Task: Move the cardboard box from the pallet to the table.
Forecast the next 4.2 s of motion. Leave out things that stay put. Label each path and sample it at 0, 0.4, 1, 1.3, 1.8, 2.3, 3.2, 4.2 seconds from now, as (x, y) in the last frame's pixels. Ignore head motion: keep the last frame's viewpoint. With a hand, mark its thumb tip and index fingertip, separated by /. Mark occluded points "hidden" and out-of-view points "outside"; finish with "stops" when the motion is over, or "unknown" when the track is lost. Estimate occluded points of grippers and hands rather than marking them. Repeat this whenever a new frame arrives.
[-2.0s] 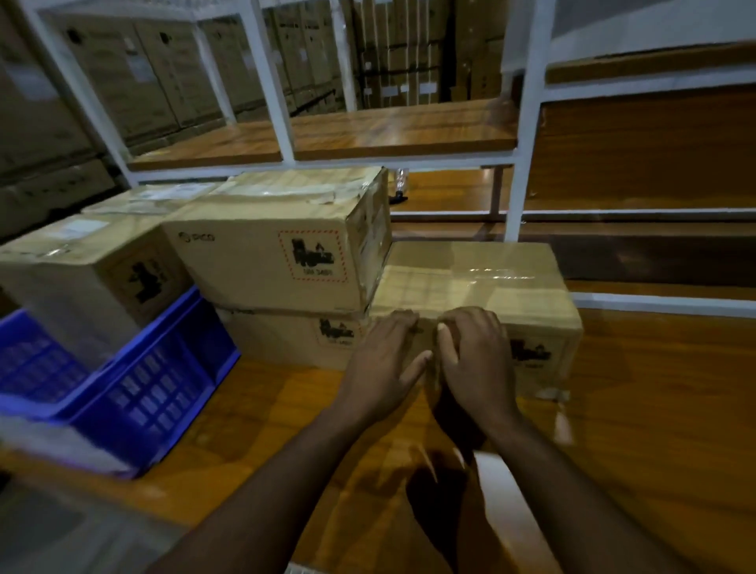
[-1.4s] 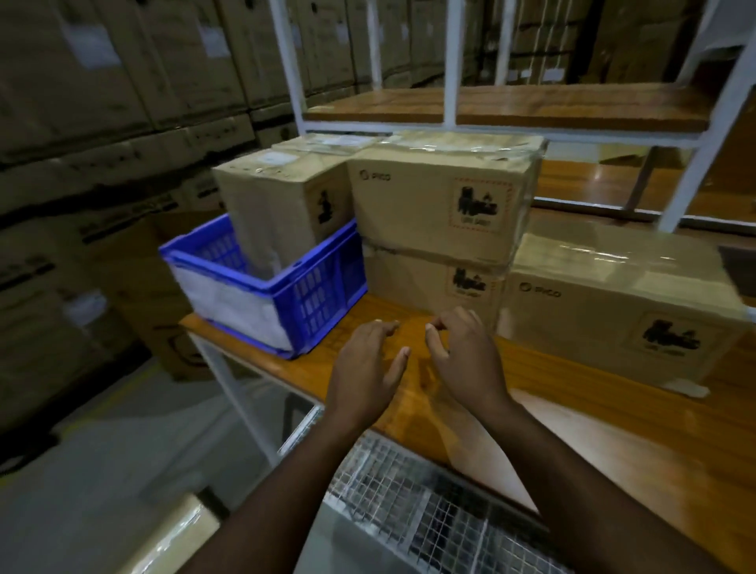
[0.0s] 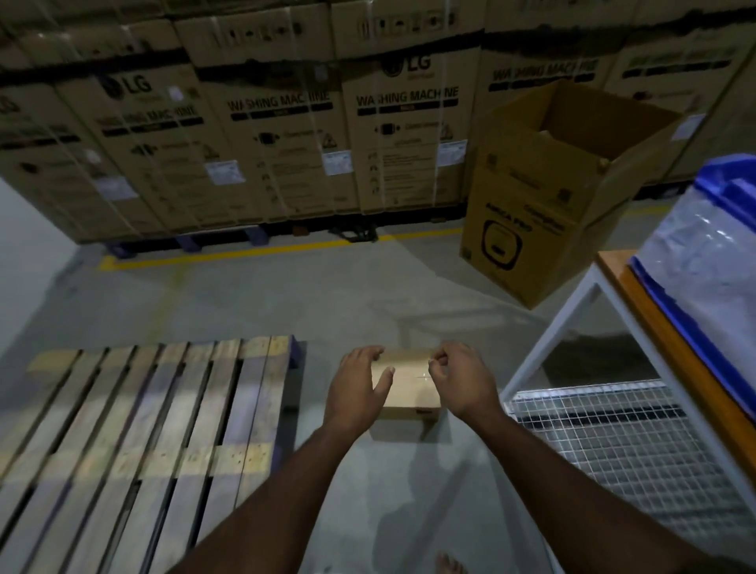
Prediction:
brown PICO cardboard box: (406, 383) (406, 383) (406, 383) (406, 383) (400, 378) (405, 334) (469, 269) hidden
left hand: (390, 367)/(382, 348) (371, 318)/(367, 307) (382, 348)/(371, 344) (380, 375)/(368, 373) (380, 392)/(370, 393) (377, 314)/(349, 306) (382, 142)/(344, 111) unknown
right hand: (435, 362)/(434, 363) (412, 322)/(412, 323) (423, 345)/(427, 341) (427, 372)/(432, 368) (420, 392)/(429, 390) (436, 306)/(452, 303) (635, 229)/(697, 217) unknown

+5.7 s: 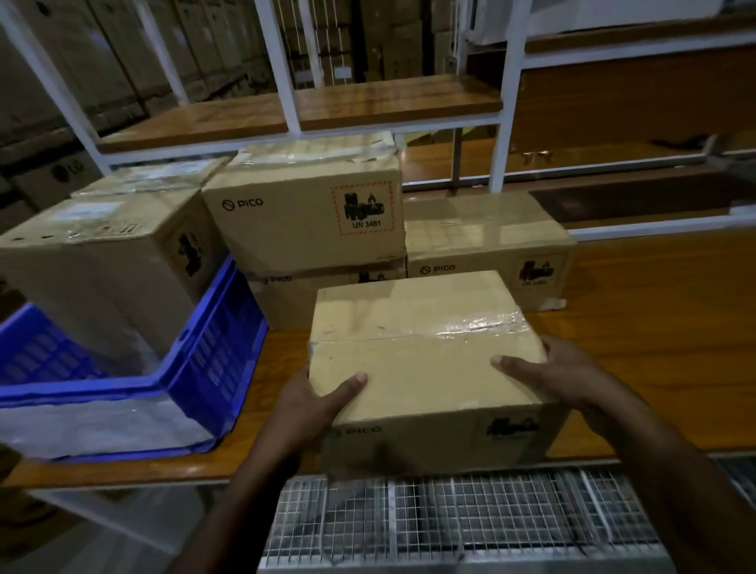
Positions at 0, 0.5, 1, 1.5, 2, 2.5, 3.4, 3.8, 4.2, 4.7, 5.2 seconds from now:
brown PICO cardboard box: (428, 373) (432, 373) (428, 373) (432, 359) (438, 343) (436, 338) (460, 342) (449, 381) (445, 377) stops
left hand: (363, 372)/(346, 358) (365, 356)/(333, 344) (366, 310)/(330, 312) (363, 302)/(327, 293) (350, 290)/(307, 285) (357, 290)/(344, 310) (329, 300)/(315, 286) (358, 360)/(327, 346) (376, 362)/(360, 357) (374, 316)/(349, 331) (370, 315)/(350, 329)
right hand: (493, 357)/(503, 346) (482, 336)/(493, 334) (465, 290)/(488, 296) (486, 274)/(503, 279) (532, 278)/(542, 277) (492, 274)/(504, 285) (565, 262)/(573, 266) (537, 337)/(550, 349) (501, 356)/(505, 347) (488, 301)/(512, 309) (490, 297)/(504, 305)

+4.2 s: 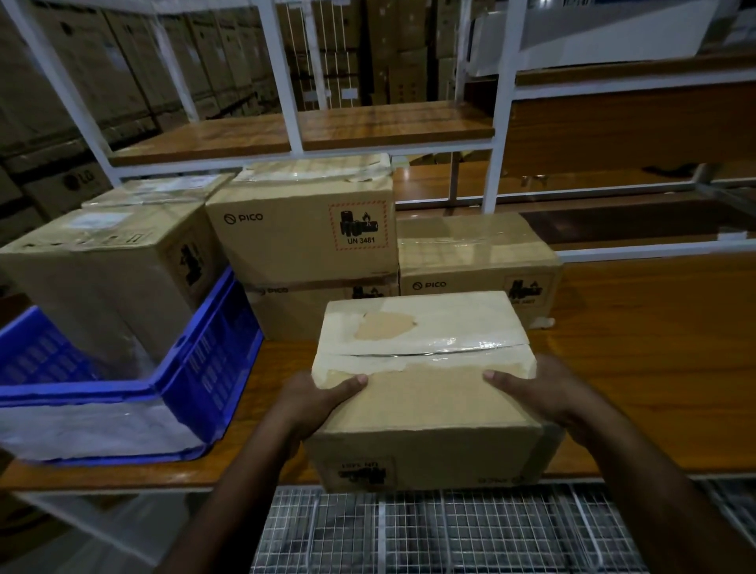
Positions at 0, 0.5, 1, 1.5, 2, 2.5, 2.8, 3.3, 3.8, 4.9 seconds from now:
brown PICO cardboard box: (430, 391) (429, 390) (428, 388) (441, 351) (436, 353) (438, 349) (438, 350) (461, 327) (445, 324) (387, 330)
left hand: (363, 373)/(349, 369) (364, 329)/(340, 343) (360, 328)/(341, 341) (335, 296)/(317, 301) (361, 297)/(346, 301) (359, 302)/(350, 304) (355, 298)/(342, 302) (353, 308)/(359, 333) (341, 290)/(331, 263) (346, 305)/(321, 285)
right hand: (484, 372)/(489, 363) (474, 318)/(499, 327) (476, 314)/(491, 322) (559, 272)/(553, 289) (493, 283)/(510, 294) (494, 284)/(504, 290) (542, 280)/(521, 291) (609, 232)/(569, 241) (382, 289)/(398, 218) (431, 302)/(433, 260)

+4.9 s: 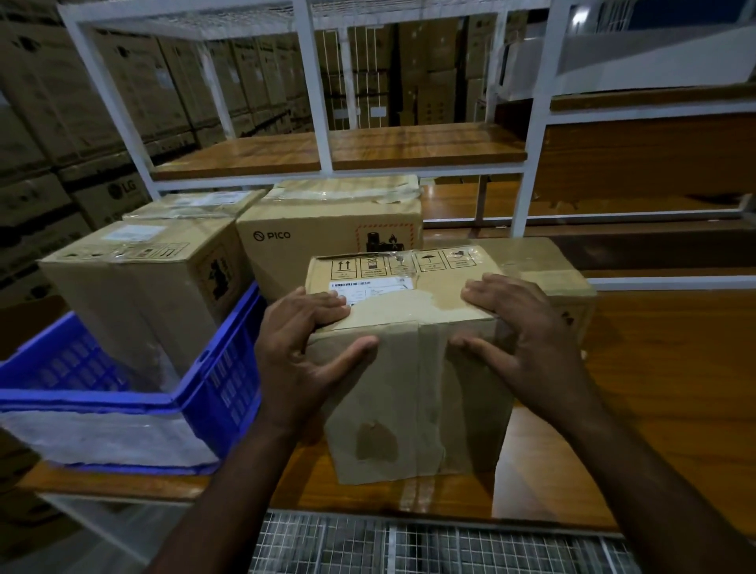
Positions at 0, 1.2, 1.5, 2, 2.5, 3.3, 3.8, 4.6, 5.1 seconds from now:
brown PICO cardboard box: (411, 361) (438, 317) (494, 307) (626, 378) (623, 383) (575, 375) (543, 360) (571, 347) (584, 325)
left hand: (370, 334)/(346, 310) (381, 417)/(352, 372) (462, 464)/(390, 362) (549, 437)/(466, 336) (548, 414)/(477, 326) (438, 350)/(449, 352) (423, 335)/(384, 312) (447, 317)/(446, 315) (437, 356)/(448, 343)
right hand: (459, 335)/(462, 290) (506, 410)/(517, 368) (604, 400)/(613, 338) (731, 447)/outside (739, 417)/outside (655, 323)/(602, 243) (623, 312)/(608, 281) outside/(698, 346) outside/(706, 300)

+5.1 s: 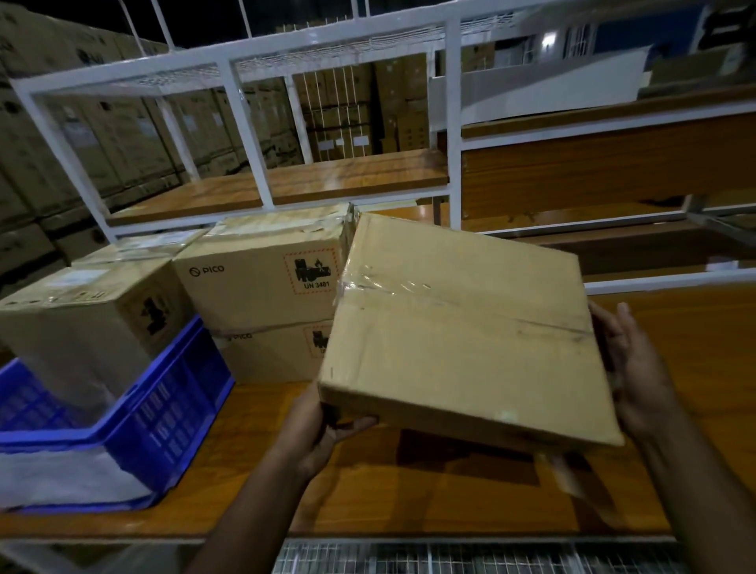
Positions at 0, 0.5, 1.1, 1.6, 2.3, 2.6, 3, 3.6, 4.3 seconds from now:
brown PICO cardboard box: (467, 335) (501, 278) (469, 270) (438, 255) (430, 249) (433, 246) (434, 245) (426, 242) (409, 254)
left hand: (341, 374)/(352, 360) (369, 312)/(392, 302) (372, 307)/(388, 296) (351, 293)/(359, 301) (360, 291)/(330, 276) (364, 252)/(342, 218) (360, 251)/(347, 219) (358, 259)/(349, 223) (322, 275)/(303, 231)
right hand: (615, 303)/(572, 303) (697, 240)/(625, 225) (607, 220)/(562, 229) (520, 211)/(521, 217) (501, 212)/(532, 199) (434, 235)/(447, 208) (425, 237)/(440, 205) (393, 262)/(413, 218) (360, 274)/(391, 230)

